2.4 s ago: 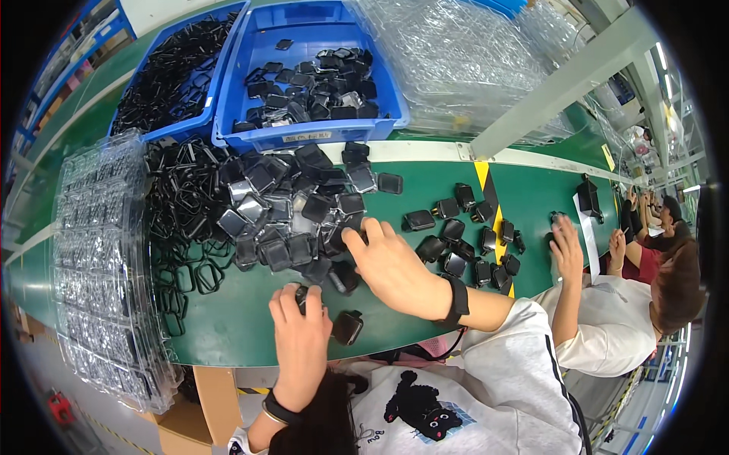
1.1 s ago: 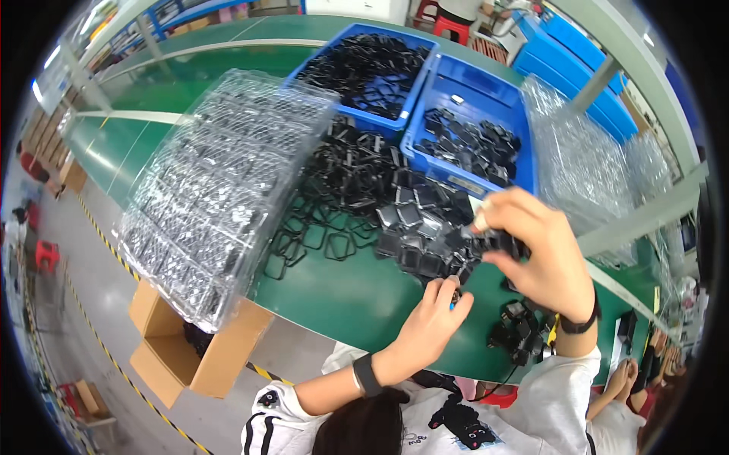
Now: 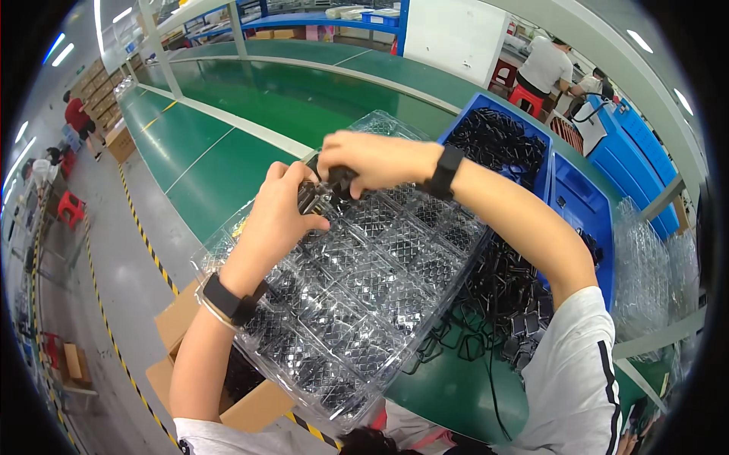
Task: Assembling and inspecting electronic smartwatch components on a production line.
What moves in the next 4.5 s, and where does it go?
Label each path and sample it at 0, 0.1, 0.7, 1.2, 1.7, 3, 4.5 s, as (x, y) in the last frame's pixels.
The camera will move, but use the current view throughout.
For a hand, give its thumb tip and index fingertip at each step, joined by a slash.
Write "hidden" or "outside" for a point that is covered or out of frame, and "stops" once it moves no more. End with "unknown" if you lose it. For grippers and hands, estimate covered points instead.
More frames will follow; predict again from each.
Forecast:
stack of black smartwatch bodies: (338, 177) (346, 150) (363, 169) hidden hidden hidden hidden
left hand: (323, 221)/(312, 179) (323, 221)/(300, 182) (296, 240)/(274, 217) (244, 290)/(240, 246) (220, 296)/(222, 257) (550, 413)/(572, 392) (492, 342)/(509, 291)
right hand: (359, 189)/(332, 174) (358, 168)/(333, 151) (363, 182)/(338, 154) (375, 156)/(368, 122) (547, 229)/(535, 180) (558, 437)/(569, 429) (528, 323)/(531, 294)

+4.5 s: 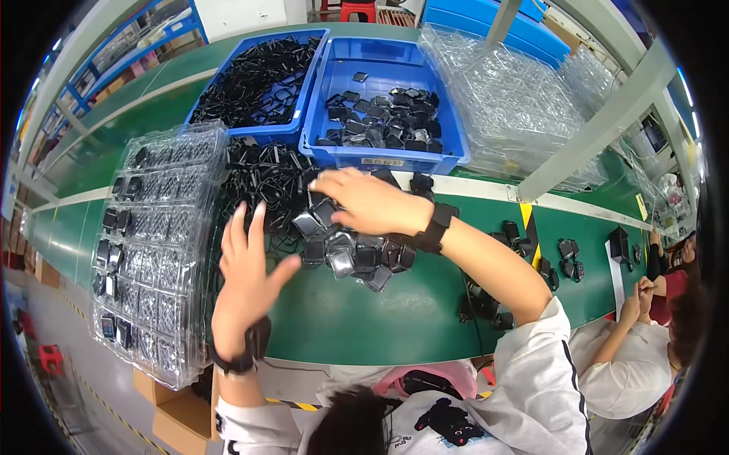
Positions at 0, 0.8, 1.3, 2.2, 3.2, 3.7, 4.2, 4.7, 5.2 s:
black smartwatch body: hidden hidden hidden hidden (422, 335) (373, 316) (406, 319) (422, 315) (425, 323)
dark watch screen cover: hidden hidden hidden hidden (428, 263) (436, 267) (450, 329) (453, 325) hidden
left hand: (288, 262)/(260, 206) (359, 260)/(361, 221) (457, 341)/(475, 303) (418, 335)/(425, 314) (415, 356)/(417, 328) (380, 314)/(368, 288) (408, 316)/(400, 288) (426, 328)/(418, 292) (433, 342)/(427, 303)
right hand: (340, 220)/(322, 190) (582, 403)/(566, 420) (560, 434)/(542, 448) (402, 267)/(395, 253) (422, 348)/(414, 313) (431, 284)/(432, 261) (457, 338)/(465, 334) (461, 334)/(464, 323) (437, 330)/(439, 313)

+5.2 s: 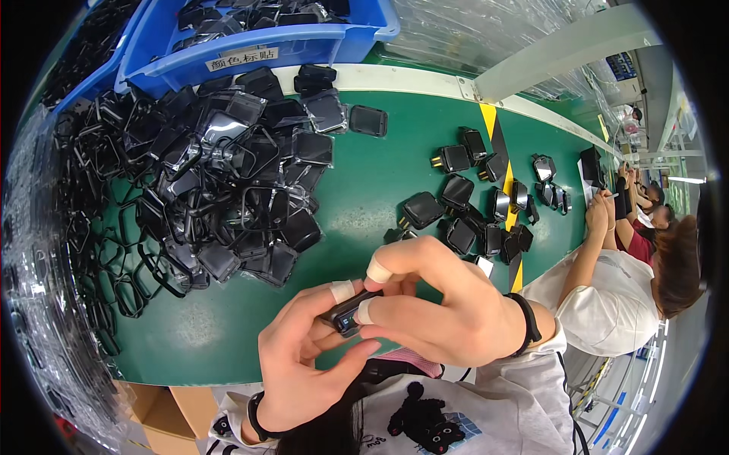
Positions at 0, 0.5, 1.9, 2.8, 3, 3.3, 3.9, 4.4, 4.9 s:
black smartwatch body: (351, 314) (359, 354) (162, 325) stops
black smartwatch body: (399, 238) (399, 238) (249, 313) (244, 357) (226, 356) (253, 330) (280, 316) (327, 310) (336, 340)
dark watch screen cover: hidden hidden hidden (299, 227) (296, 222) (323, 342) (342, 338) hidden hidden
left hand: (369, 340)/(347, 284) (345, 341)/(338, 337) (209, 328)/(238, 279) (257, 382)/(236, 307) (272, 377)/(221, 322) (299, 361)/(232, 295) (314, 337)/(250, 286) (345, 334)/(320, 279) (330, 331)/(314, 314)
right hand: (372, 330)/(369, 309) (362, 372)/(365, 335) (303, 315)/(285, 293) (324, 252)/(289, 215) (334, 251)/(307, 227) (360, 337)/(365, 350) (371, 334)/(368, 333) (349, 318)/(336, 294) (356, 357)/(343, 313)

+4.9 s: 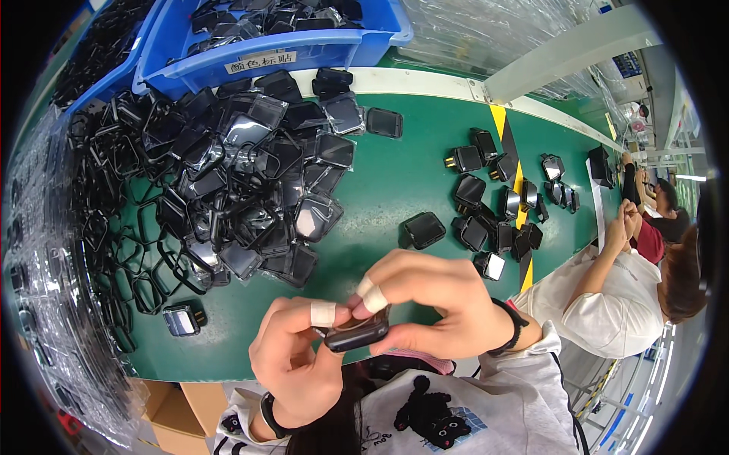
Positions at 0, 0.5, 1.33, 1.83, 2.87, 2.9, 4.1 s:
black smartwatch body: (357, 332) (371, 356) (350, 328) (311, 326) (224, 315) stops
black smartwatch body: (423, 230) (423, 230) (423, 230) (364, 285) (323, 308) (322, 307) (303, 275)
left hand: (350, 324)/(336, 307) (374, 348)/(358, 336) (338, 331)/(335, 324) (293, 357)/(240, 288) (325, 329)/(308, 288) (321, 327)/(305, 287) (333, 310)/(266, 260)
right hand: (376, 349)/(365, 305) (383, 361)/(379, 336) (367, 338)/(357, 329) (375, 305)/(341, 262) (337, 315)/(312, 277) (335, 313)/(308, 276) (368, 298)/(352, 290)

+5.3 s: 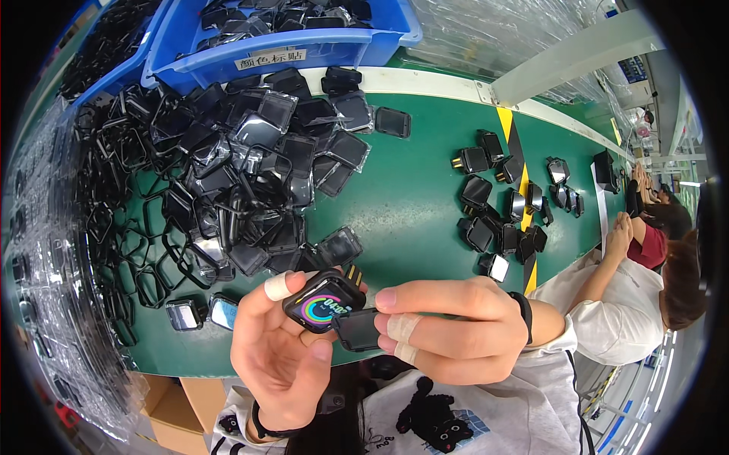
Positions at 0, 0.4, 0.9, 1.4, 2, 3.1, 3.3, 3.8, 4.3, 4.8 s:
black smartwatch body: (325, 300) (326, 301) (330, 301) (329, 301) (329, 290) (365, 333) (373, 342) (370, 355) (383, 391) (379, 374)
dark watch screen cover: (358, 330) (349, 333) (348, 331) (342, 327) (339, 341) hidden hidden hidden hidden hidden
left hand: (324, 341)/(286, 269) (337, 341)/(299, 274) (334, 335)/(307, 275) (336, 328)/(312, 275) (327, 331)/(309, 260) (357, 327)/(340, 308) (362, 332)/(348, 328) (371, 356)/(346, 347) (360, 355)/(358, 370) (347, 348)/(362, 355)
right hand: (388, 322)/(404, 336) (391, 324)/(399, 346) (386, 330)/(395, 344) (386, 328)/(395, 341) (386, 337)/(386, 334) (370, 343)/(370, 308) (374, 355)/(378, 326) (379, 363)/(374, 336) (394, 386)/(390, 362) (386, 392)/(388, 353)

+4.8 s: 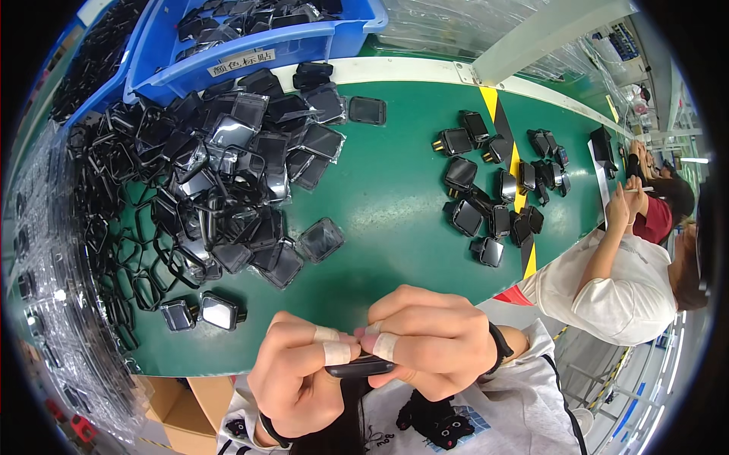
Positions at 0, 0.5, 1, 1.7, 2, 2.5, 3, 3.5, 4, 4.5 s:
black smartwatch body: (360, 365) (357, 330) (354, 328) (362, 361) (357, 383) (284, 301) (215, 299) stops
black smartwatch body: hidden hidden hidden hidden hidden hidden (378, 216) (226, 304) (288, 311) (330, 322)
black watch bezel frame: hidden hidden hidden hidden hidden hidden hidden (255, 217) (299, 328) (325, 317)
left hand: (334, 340)/(345, 346) (353, 335)/(333, 313) (335, 351)/(304, 301) (339, 349)/(346, 344) (336, 369)/(336, 368) (286, 310)/(264, 284) (272, 331)/(250, 271) (224, 319)/(204, 274) (294, 331)/(272, 270) (327, 336)/(312, 291)
right hand: (372, 384)/(370, 344) (362, 350)/(364, 310) (380, 352)/(370, 309) (371, 353)/(371, 338) (359, 366)/(365, 359) (440, 229)/(442, 182) (377, 263)/(351, 229) (279, 225)/(267, 211) (319, 307)/(298, 288) (342, 310)/(334, 292)

